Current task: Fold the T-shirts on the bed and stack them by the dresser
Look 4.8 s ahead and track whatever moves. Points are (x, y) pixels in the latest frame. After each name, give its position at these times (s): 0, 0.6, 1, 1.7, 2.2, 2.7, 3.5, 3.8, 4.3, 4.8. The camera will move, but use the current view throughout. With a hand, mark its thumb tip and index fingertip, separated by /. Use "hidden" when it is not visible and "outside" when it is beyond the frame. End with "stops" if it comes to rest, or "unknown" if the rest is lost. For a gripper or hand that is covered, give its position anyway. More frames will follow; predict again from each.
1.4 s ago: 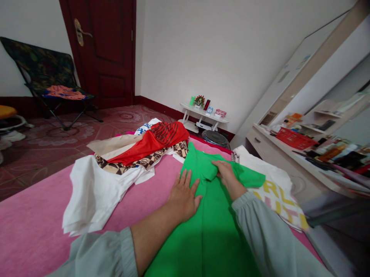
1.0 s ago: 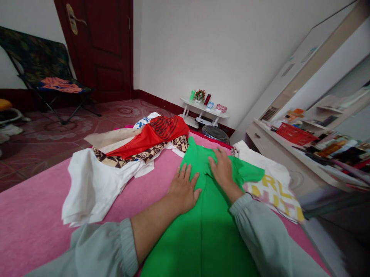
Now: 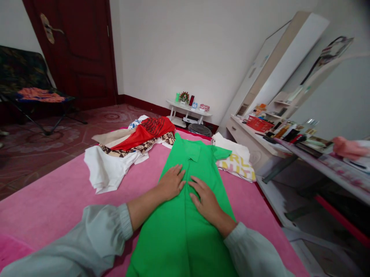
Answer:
green T-shirt: (187, 196) (188, 193) (189, 189) (191, 184) (188, 192) (189, 198) (185, 188) (186, 188) (183, 190) (182, 195)
left hand: (185, 181)/(185, 171) (187, 176)/(185, 177) (184, 176)/(188, 168) (188, 177)/(188, 167) (187, 178)/(188, 168) (187, 178)/(187, 169) (186, 174)/(188, 173) (186, 177)/(189, 173) (180, 173)/(187, 169) (184, 184)/(192, 186)
right hand: (191, 194)/(188, 183) (188, 219)/(182, 219) (187, 221)/(185, 220) (216, 154)/(217, 153) (194, 158)/(192, 152) (231, 243)/(229, 231) (196, 169)/(197, 168) (193, 159)/(196, 156) (185, 160)/(183, 156) (221, 228)/(215, 227)

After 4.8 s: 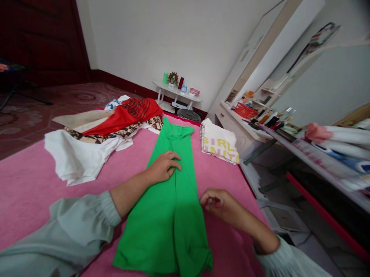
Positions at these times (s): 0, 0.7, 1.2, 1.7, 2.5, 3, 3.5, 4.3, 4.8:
green T-shirt: (171, 181) (175, 176) (173, 176) (174, 177) (172, 170) (173, 169) (170, 171) (173, 179) (177, 161)
left hand: (173, 170)/(181, 171) (170, 249)/(182, 237) (182, 225)/(181, 229) (161, 229)/(161, 225) (175, 142)/(177, 138) (179, 140)/(181, 135) (164, 151)/(171, 147) (143, 227)/(150, 229) (165, 139)/(161, 141)
right hand: (208, 208)/(202, 207) (213, 263)/(221, 268) (210, 268)/(204, 259) (188, 262)/(190, 263) (143, 235)/(157, 233) unknown

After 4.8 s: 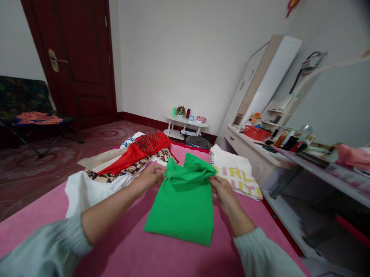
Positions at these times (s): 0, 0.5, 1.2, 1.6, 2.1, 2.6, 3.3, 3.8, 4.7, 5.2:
green T-shirt: (184, 202) (183, 201) (183, 200) (182, 212) (180, 208) (179, 205) (179, 205) (176, 207) (180, 209) (175, 210)
left hand: (170, 177)/(167, 178) (172, 194)/(172, 187) (159, 226)/(163, 223) (159, 228)/(162, 220) (174, 169)/(170, 167) (174, 162)/(172, 161) (174, 166)/(171, 159) (173, 167)/(177, 161) (172, 196)/(167, 181) (167, 189)/(167, 179)
right hand: (207, 183)/(206, 183) (197, 189)/(197, 183) (200, 230)/(197, 219) (202, 221)/(198, 216) (197, 183)/(196, 178) (196, 182)/(197, 174) (201, 177)/(201, 171) (188, 183)/(190, 173) (192, 196)/(198, 184) (181, 195)/(180, 185)

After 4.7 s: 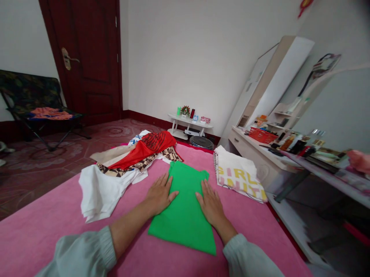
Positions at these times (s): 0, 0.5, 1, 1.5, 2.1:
left hand: (178, 191)/(173, 177) (172, 185)/(173, 175) (171, 164)/(173, 162) unknown
right hand: (197, 193)/(202, 182) (186, 192)/(185, 181) (181, 192)/(180, 182) (181, 193)/(180, 182) (199, 185)/(196, 180)

